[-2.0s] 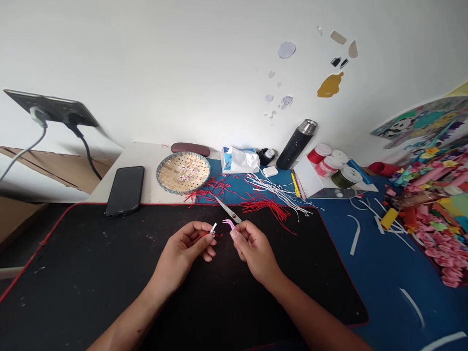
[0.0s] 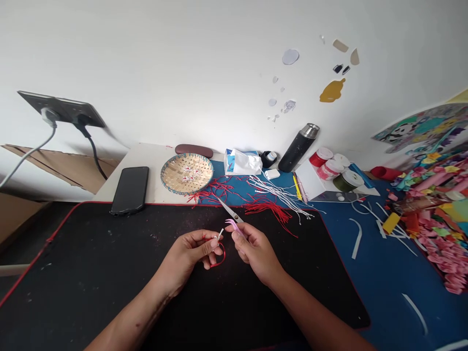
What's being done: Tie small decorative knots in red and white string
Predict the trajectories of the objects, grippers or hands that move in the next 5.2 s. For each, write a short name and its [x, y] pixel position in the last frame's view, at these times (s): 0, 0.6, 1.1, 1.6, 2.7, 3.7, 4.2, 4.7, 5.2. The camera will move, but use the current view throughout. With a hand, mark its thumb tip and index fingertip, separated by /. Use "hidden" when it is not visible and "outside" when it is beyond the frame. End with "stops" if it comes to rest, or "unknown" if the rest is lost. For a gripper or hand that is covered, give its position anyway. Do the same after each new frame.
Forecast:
pink curved tweezers: [234, 224] [226, 238] [225, 240] [222, 238] [221, 237] [223, 239] [212, 235] [213, 237] [213, 240]
red and white knotted string: [219, 239] [210, 232] [209, 232] [209, 232] [210, 234] [212, 236] [205, 230] [208, 232] [209, 233]
left hand: [222, 239]/[223, 241] [214, 232]/[216, 232] [214, 235]/[216, 232] [214, 236]/[216, 236] [215, 237]/[216, 238] [217, 238]/[218, 239] [205, 236]/[208, 229] [205, 237]/[212, 230] [206, 239]/[213, 232]
right hand: [232, 231]/[225, 231] [228, 239]/[218, 245] [223, 245]/[217, 249] [223, 242]/[214, 245] [224, 242]/[221, 248] [225, 244]/[227, 252] [210, 240]/[202, 247] [210, 240]/[201, 251] [212, 242]/[204, 257]

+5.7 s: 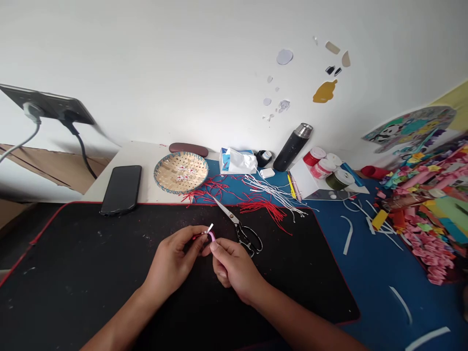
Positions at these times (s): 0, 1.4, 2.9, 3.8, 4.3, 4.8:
pink curved tweezers: [213, 238] [218, 248] hidden hidden hidden hidden
red and white knotted string: [207, 232] [200, 226] [216, 234] stops
left hand: [206, 238]/[210, 233] [203, 228]/[203, 227] [220, 236]/[214, 232] [221, 238]/[214, 236] stops
right hand: [211, 239]/[202, 255] [217, 253]/[222, 264] [219, 231]/[216, 240] stops

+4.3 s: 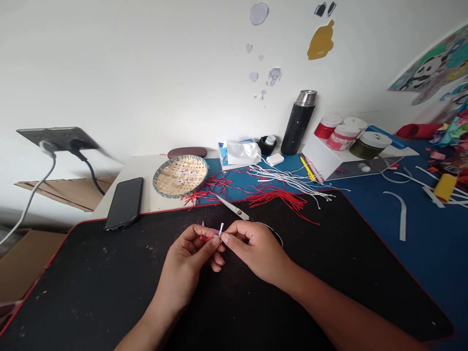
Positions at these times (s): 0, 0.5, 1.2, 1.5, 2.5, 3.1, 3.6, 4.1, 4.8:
pink curved tweezers: hidden hidden hidden hidden hidden hidden hidden [226, 241] [217, 242]
red and white knotted string: [219, 235] [218, 236] [219, 237] [218, 236] [224, 244] [223, 244] [222, 246] [212, 238] [190, 231]
left hand: [223, 238]/[216, 238] [222, 240]/[215, 238] [225, 243]/[217, 238] [224, 241]/[217, 237] [228, 247]/[221, 244] [228, 248]/[221, 243] [228, 250]/[220, 244] [219, 244]/[217, 230] [194, 238]/[198, 227]
right hand: [223, 235]/[223, 248] [224, 232]/[223, 244] [223, 236]/[225, 247] [223, 237]/[224, 247] [221, 234]/[224, 237] [221, 235]/[220, 238] [218, 238]/[223, 241] [226, 228]/[225, 233] [217, 242]/[219, 242]

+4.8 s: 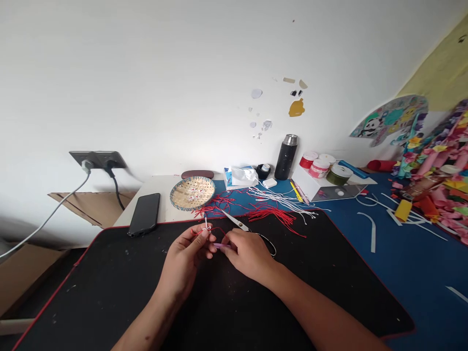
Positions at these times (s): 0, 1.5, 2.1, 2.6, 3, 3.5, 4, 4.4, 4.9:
pink curved tweezers: [222, 247] [227, 233] [230, 229] [231, 230] [229, 235] [227, 239] stops
red and white knotted string: [208, 229] [217, 233] [219, 236] [220, 237] [219, 236] [218, 237] [220, 238] [224, 241] [224, 243]
left hand: [212, 232]/[212, 229] [222, 236]/[223, 234] [225, 237]/[226, 233] [225, 239]/[226, 234] [225, 239]/[224, 228] [223, 239]/[218, 222] [226, 242]/[224, 228] [228, 244]/[226, 233] [228, 247]/[228, 235]
right hand: [223, 247]/[224, 248] [231, 233]/[224, 239] [235, 231]/[226, 231] [235, 232]/[227, 233] [233, 235]/[226, 241] [230, 242]/[229, 253] [230, 242]/[231, 253] stops

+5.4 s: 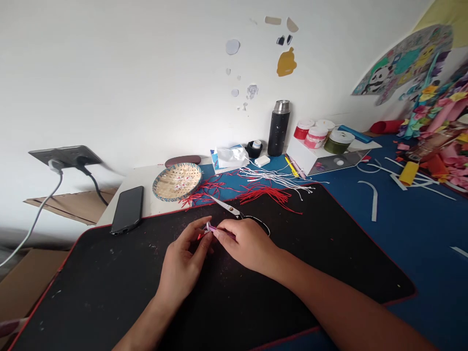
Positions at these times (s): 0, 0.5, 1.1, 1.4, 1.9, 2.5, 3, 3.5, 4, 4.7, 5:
pink curved tweezers: [215, 230] [213, 232] [214, 227] [215, 225] [218, 217] [223, 219] [224, 219] [224, 220] [218, 220] stops
left hand: [213, 233]/[211, 220] [211, 230]/[208, 219] [213, 232]/[210, 220] [215, 233]/[213, 222] [208, 228]/[204, 227] [217, 236]/[216, 239] [218, 234]/[215, 241] [215, 233]/[215, 237] [212, 235]/[209, 243] stops
right hand: [216, 232]/[217, 242] [214, 234]/[219, 246] [216, 230]/[220, 240] [219, 228]/[223, 239] [219, 218]/[218, 228] [217, 225]/[219, 230] [218, 225]/[220, 229] [217, 225]/[220, 229] [212, 227]/[220, 233] stops

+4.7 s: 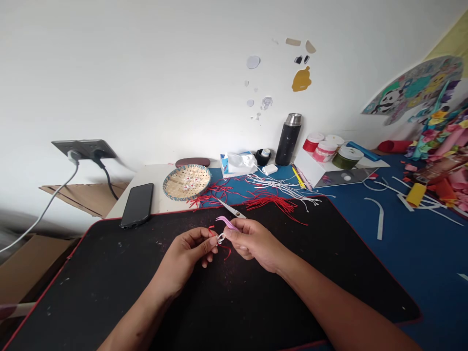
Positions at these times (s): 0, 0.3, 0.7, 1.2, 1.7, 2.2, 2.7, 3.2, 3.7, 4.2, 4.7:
red and white knotted string: [221, 238] [221, 239] [220, 237] [220, 235] [220, 235] [221, 240] [221, 239] [214, 231] [211, 228] stops
left hand: [221, 237]/[217, 244] [223, 238]/[218, 244] [223, 237]/[219, 242] [224, 236]/[220, 242] [223, 236]/[220, 243] [226, 239]/[222, 247] [226, 239]/[224, 245] [216, 231]/[214, 235] stops
right hand: [223, 230]/[231, 236] [222, 229]/[230, 237] [221, 231]/[230, 238] [222, 230]/[230, 237] [221, 229]/[229, 237] [220, 233]/[223, 236] [222, 235]/[226, 238] [227, 218]/[224, 228] [224, 225]/[222, 239] stops

